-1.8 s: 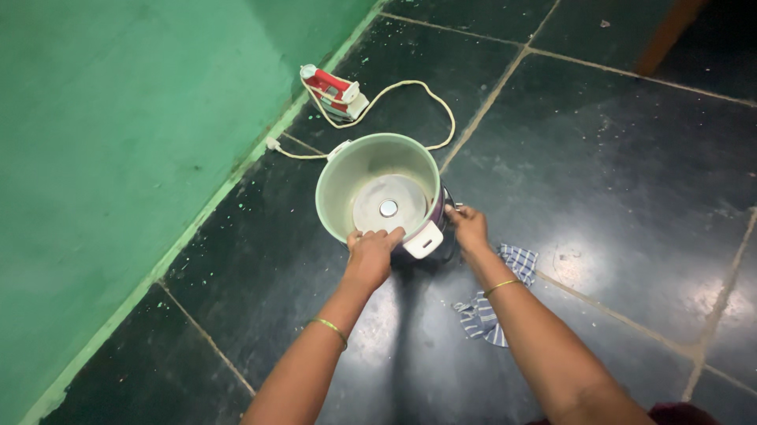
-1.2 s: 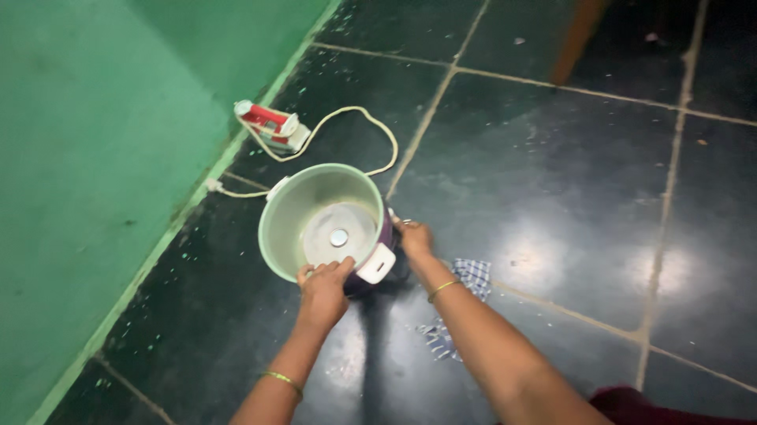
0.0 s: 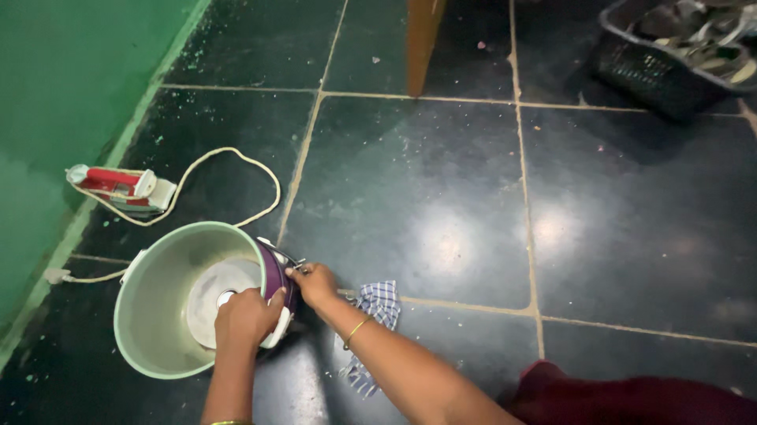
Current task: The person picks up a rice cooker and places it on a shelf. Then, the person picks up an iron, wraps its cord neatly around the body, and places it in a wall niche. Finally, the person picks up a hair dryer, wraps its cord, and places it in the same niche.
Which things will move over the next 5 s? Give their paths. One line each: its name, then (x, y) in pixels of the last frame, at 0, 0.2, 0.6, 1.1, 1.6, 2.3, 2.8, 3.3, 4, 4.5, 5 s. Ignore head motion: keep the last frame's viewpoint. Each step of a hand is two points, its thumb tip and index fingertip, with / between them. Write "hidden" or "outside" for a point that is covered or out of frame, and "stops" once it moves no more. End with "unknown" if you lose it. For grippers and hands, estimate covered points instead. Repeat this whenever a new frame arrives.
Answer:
purple rice cooker with pale green interior: (201, 300) (200, 299) (209, 292) (172, 303) (200, 263) (135, 214) (112, 278) (147, 267) (107, 181) (17, 137) hidden
left hand: (282, 292)/(265, 304) (282, 295)/(268, 308) (290, 292)/(273, 303) (228, 291)/(202, 284) (151, 319)/(126, 325) (69, 316)/(57, 330) (78, 347)/(37, 369) (134, 337)/(61, 333) (50, 328)/outside outside unknown
right hand: (287, 271)/(297, 276) (289, 266)/(297, 275) (296, 260)/(303, 271) (296, 235)/(299, 247) (237, 264)/(268, 250) (177, 206)/(185, 194) (193, 264)/(188, 249) (233, 273)/(229, 245) (257, 220)/(255, 182) (311, 195)/(300, 119) unknown

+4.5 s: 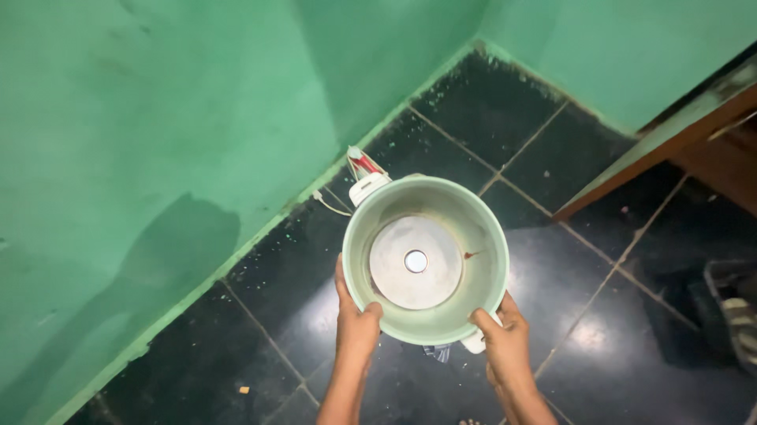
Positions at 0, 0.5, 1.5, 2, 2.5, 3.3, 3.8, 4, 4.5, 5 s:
purple rice cooker with pale green interior: (423, 260) (265, 331) outside outside (7, 232) (40, 259) (22, 265) outside outside hidden
left hand: (376, 310)/(338, 256) (237, 410)/(170, 348) outside outside (29, 258)/(41, 243) (39, 251)/(64, 251) (16, 271)/(33, 269) outside (3, 324)/(21, 301) (188, 409)/(208, 388)
right hand: (473, 315)/(481, 283) (367, 360)/(373, 303) outside outside (14, 263)/(55, 231) (60, 266)/(101, 243) (58, 268)/(99, 257) (48, 271)/(82, 264) (106, 339)/(126, 322) outside

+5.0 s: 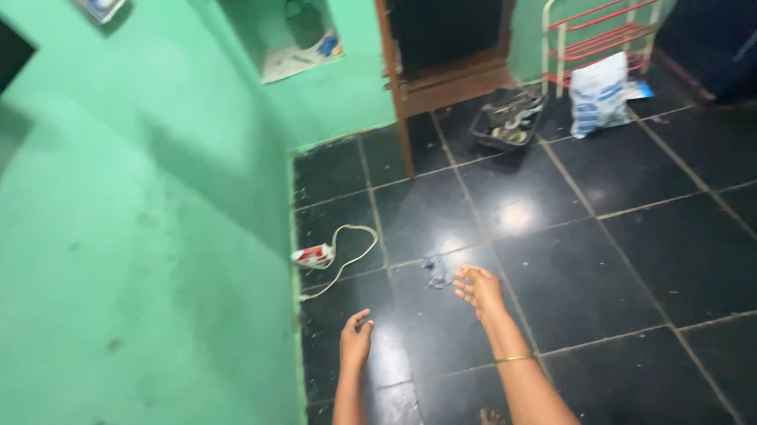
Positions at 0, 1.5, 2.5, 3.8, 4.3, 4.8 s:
red and white corded iron: (313, 256) (313, 256) (313, 256) (292, 236) (314, 242) (319, 246)
left hand: (370, 322)/(367, 311) (316, 219)/(312, 219) (311, 256)/(308, 260) (285, 261)/(285, 256) (289, 264)/(288, 262) (311, 278)/(309, 280)
right hand: (467, 270)/(461, 266) (383, 157)/(379, 160) (334, 236)/(336, 241) (306, 227)/(306, 229) (321, 196)/(316, 197) (309, 213)/(303, 212)

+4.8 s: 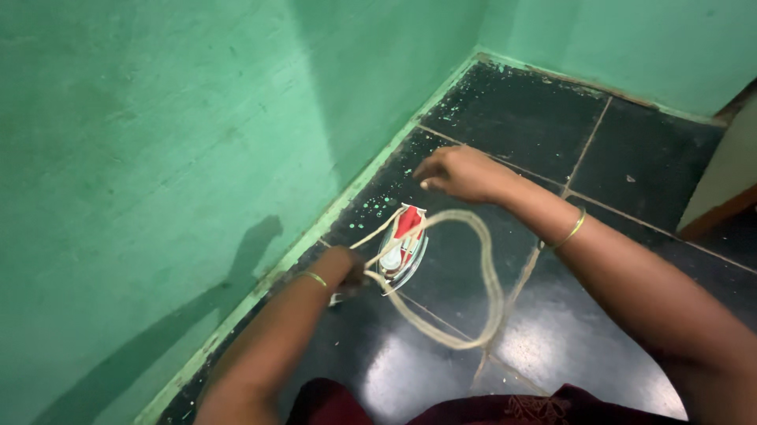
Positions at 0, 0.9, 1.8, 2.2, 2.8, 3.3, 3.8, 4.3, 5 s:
red and white corded iron: (405, 246) (393, 231) (394, 208) (404, 211) (347, 240) (364, 252) (359, 278) (412, 237) (386, 200)
left hand: (358, 278)/(354, 276) (374, 155)/(388, 132) (293, 160)/(303, 159) (257, 198)/(264, 189) (330, 192)/(320, 175) (265, 287)/(250, 289) (351, 186)/(355, 175) (308, 232)/(323, 226) (312, 281)/(316, 275)
right hand: (427, 188)/(418, 177) (411, 213)/(407, 181) (414, 268)/(419, 272) (342, 220)/(339, 228) (307, 156)/(308, 164) (384, 159)/(391, 160) (342, 244)/(329, 236) (440, 173)/(433, 166) (351, 279)/(345, 263)

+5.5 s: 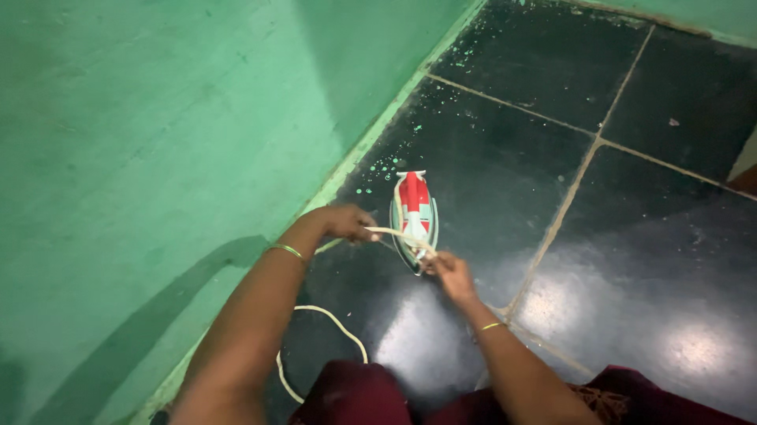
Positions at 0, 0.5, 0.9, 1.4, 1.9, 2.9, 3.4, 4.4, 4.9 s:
red and white corded iron: (414, 220) (422, 238) (426, 248) (431, 248) (424, 243) (438, 222) (437, 231) (452, 232) (451, 234)
left hand: (375, 242)/(373, 238) (351, 197)/(357, 187) (340, 195)/(349, 190) (317, 225)/(317, 227) (317, 232)/(316, 236) (392, 267)/(394, 259) (381, 302)/(383, 300) (355, 219)/(352, 215) (410, 190)/(407, 186)
right hand: (431, 257)/(424, 255) (476, 241)/(470, 249) (459, 241)/(456, 247) (453, 221)/(459, 223) (423, 216)/(431, 229) (428, 198)/(442, 199) (392, 280)/(386, 270) (468, 280)/(461, 277) (494, 258)/(487, 263)

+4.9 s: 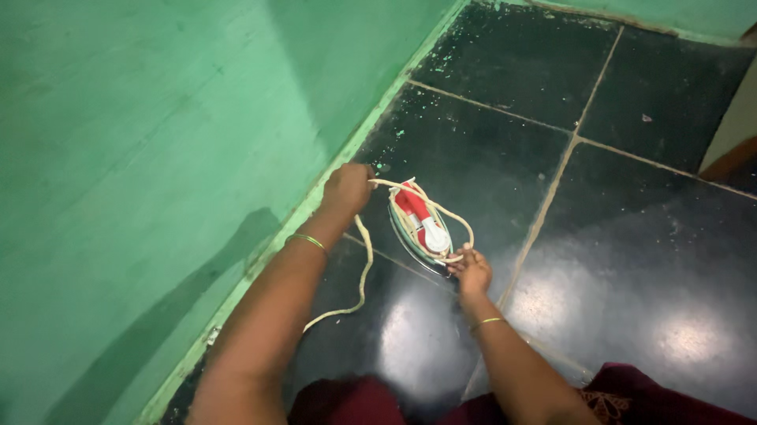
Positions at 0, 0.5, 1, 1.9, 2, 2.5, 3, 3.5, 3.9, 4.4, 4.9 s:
red and white corded iron: (421, 226) (415, 227) (424, 218) (409, 230) (407, 229) (396, 220) (398, 221) (396, 213) (393, 221) stops
left hand: (375, 184)/(371, 180) (367, 168)/(364, 166) (388, 143)/(383, 142) (352, 206)/(348, 207) (351, 211)/(348, 211) (344, 219)/(345, 223) (358, 228)/(359, 233) (389, 270)/(386, 271) (385, 298)/(381, 285) (385, 305)/(384, 309) (338, 249)/(340, 251)
right hand: (466, 246)/(461, 251) (452, 235)/(448, 246) (454, 225)/(448, 239) (444, 230)/(448, 240) (445, 215)/(447, 215) (385, 207)/(400, 203) (385, 204)/(398, 198) (382, 197)/(396, 191) (371, 223)/(371, 221) (389, 284)/(391, 285) (405, 271)/(406, 262)

